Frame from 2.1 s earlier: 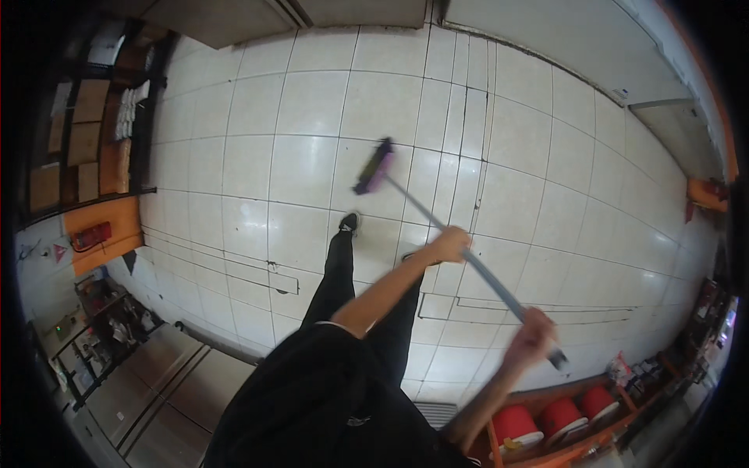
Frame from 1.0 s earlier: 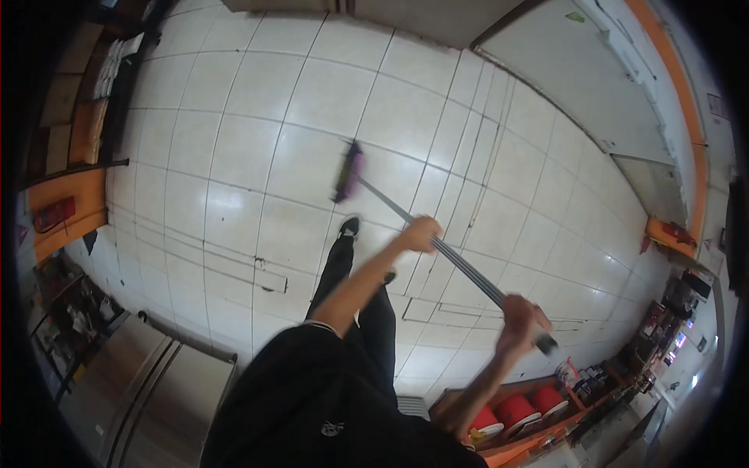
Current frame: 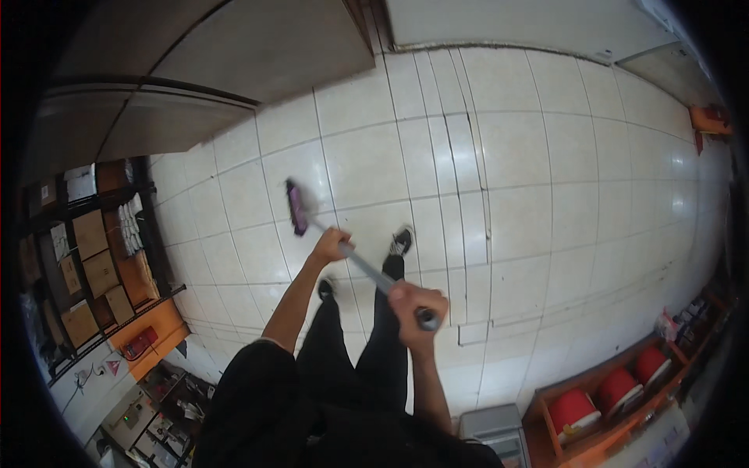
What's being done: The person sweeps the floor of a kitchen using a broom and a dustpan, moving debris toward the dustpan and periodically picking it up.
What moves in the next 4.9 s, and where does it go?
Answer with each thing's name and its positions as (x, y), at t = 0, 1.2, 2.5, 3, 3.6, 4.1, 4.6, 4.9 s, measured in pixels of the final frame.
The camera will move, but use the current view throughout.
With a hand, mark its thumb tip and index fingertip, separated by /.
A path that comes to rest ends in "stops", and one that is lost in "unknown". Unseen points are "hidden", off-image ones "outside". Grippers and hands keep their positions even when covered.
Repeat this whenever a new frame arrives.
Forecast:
purple broom with gray handle: (356, 259) (282, 121) (616, 98) (606, 108) (591, 45) (645, 84) (615, 68) (659, 123)
left hand: (357, 248)/(348, 246) (324, 136)/(311, 137) (617, 166)/(614, 155) (583, 149)/(576, 134) (575, 85)/(570, 73) (638, 136)/(631, 127) (590, 116)/(584, 108) (636, 163)/(631, 155)
right hand: (411, 293)/(417, 312) (229, 91)/(228, 118) unknown

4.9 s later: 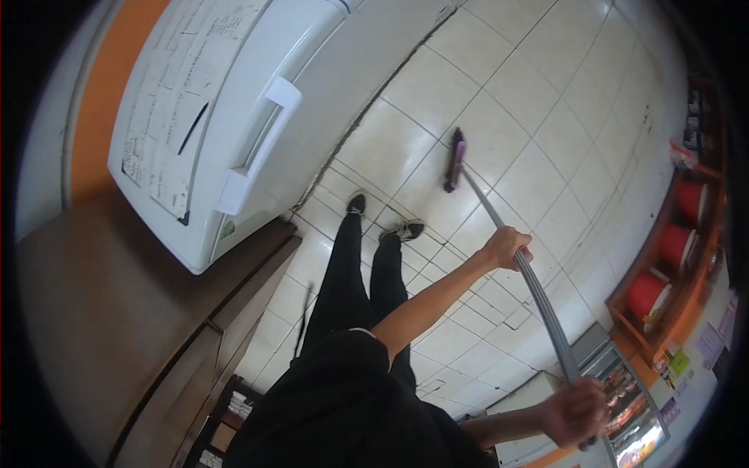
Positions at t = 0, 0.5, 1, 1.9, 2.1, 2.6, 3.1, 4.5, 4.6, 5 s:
purple broom with gray handle: (520, 257) (461, 263) (563, 256) (533, 76) (570, 84) (561, 59) (623, 102) (652, 164) (635, 186) (499, 271)
left hand: (523, 256)/(515, 252) (445, 249)/(436, 247) (547, 250)/(542, 240) (512, 110)/(504, 102) (553, 120)/(544, 111) (535, 96)/(529, 88) (606, 139)/(600, 133) unknown
right hand: (598, 417)/(575, 421) (531, 333)/(530, 349) (628, 377)/(612, 390) (647, 108)/(645, 129) (675, 119)/(672, 135) (670, 97)/(669, 107) (699, 121)/(698, 125) (588, 155)/(609, 165) (578, 183)/(580, 193) (461, 261)/(455, 267)

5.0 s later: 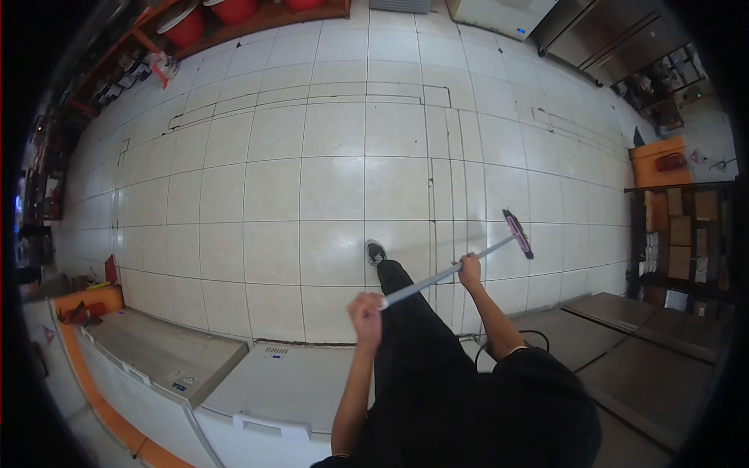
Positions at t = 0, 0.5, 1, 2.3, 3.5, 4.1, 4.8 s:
purple broom with gray handle: (451, 270) (380, 204) (312, 197) (418, 220) (421, 83) (387, 91) (311, 74)
left hand: (364, 301)/(367, 313) (340, 224)/(330, 249) (225, 259)/(228, 287) (330, 171)/(325, 197) (473, 30)/(465, 47) (390, 29)/(380, 53) (218, 9)/(216, 32)
right hand: (453, 263)/(461, 265) (369, 217)/(372, 220) (309, 218)/(313, 217) (415, 236)/(419, 237) (378, 117)/(383, 117) (370, 131)/(376, 132) (310, 126)/(313, 121)

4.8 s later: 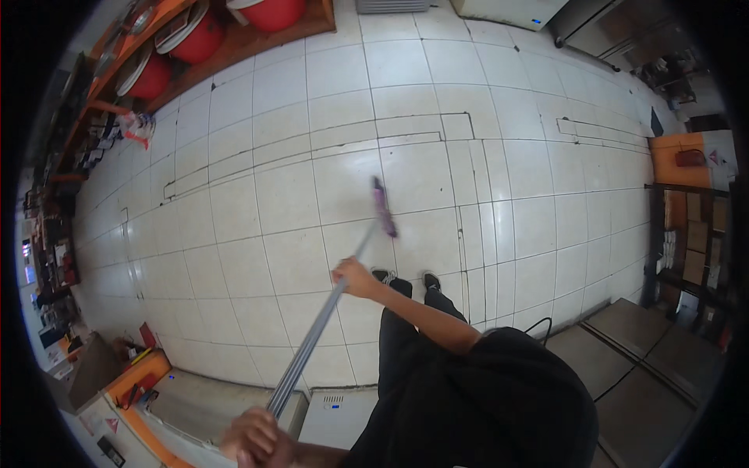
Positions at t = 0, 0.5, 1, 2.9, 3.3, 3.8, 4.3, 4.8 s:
purple broom with gray handle: (337, 292) (489, 211) (436, 120) (251, 202) (222, 181) (372, 87) (304, 47) (357, 48)
left hand: (244, 446)/(263, 447) (475, 196)/(473, 212) (493, 76)/(491, 108) (246, 209)/(232, 217) (100, 229)/(123, 258) (294, 72)/(298, 89) outside (250, 27)/(251, 43)
right hand: (340, 284)/(342, 279) (485, 211)/(487, 215) (396, 158)/(401, 153) (271, 218)/(279, 218) (263, 209)/(262, 204) (393, 116)/(394, 114) (295, 97)/(301, 97) (358, 88)/(359, 86)

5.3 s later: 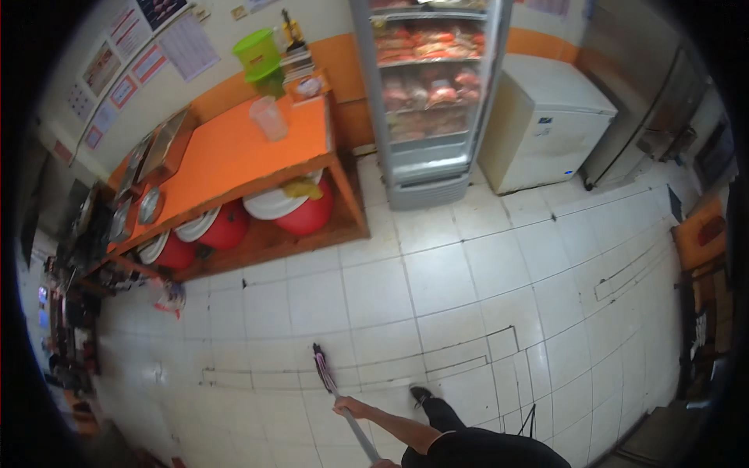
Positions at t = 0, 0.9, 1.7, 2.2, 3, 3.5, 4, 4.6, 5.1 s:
purple broom with gray handle: (350, 418) (384, 403) (292, 399) (264, 360) (272, 326) (222, 372) (182, 320) (293, 294) (334, 252)
left hand: outside (328, 452)/(331, 458) (214, 449)/(221, 457) (197, 386)/(206, 401) (195, 345)/(206, 362) (179, 388)/(184, 399) (151, 404)/(172, 420) (260, 386)/(258, 380) (324, 324)/(327, 333)
right hand: (336, 412)/(341, 412) (404, 381)/(405, 380) (334, 384)/(334, 383) (300, 362)/(299, 361) (307, 328)/(310, 328) (253, 386)/(254, 382) (295, 310)/(298, 308) (312, 267)/(321, 267) (338, 225)/(344, 219)

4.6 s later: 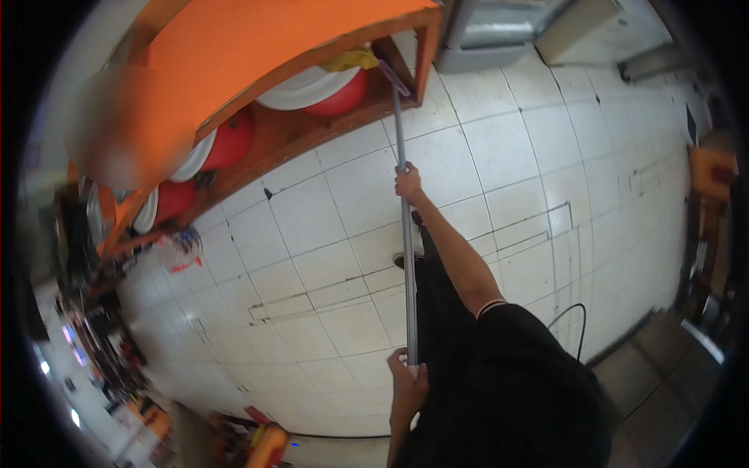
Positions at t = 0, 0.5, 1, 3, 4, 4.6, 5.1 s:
purple broom with gray handle: (406, 214) (417, 137) (417, 147) (294, 226) (309, 238) (305, 246) (337, 219)
left hand: (427, 363)/(416, 354) (434, 236)/(442, 247) (439, 252)/(448, 264) (340, 336)/(356, 349) (355, 393)/(365, 404) (341, 381)/(353, 394) (349, 344)/(361, 354)
right hand: (400, 165)/(408, 161) (406, 101)/(410, 93) (406, 125)/(412, 109) (292, 198)/(296, 183) (299, 254)/(298, 238) (306, 248)/(310, 235) (261, 93)/(260, 86)

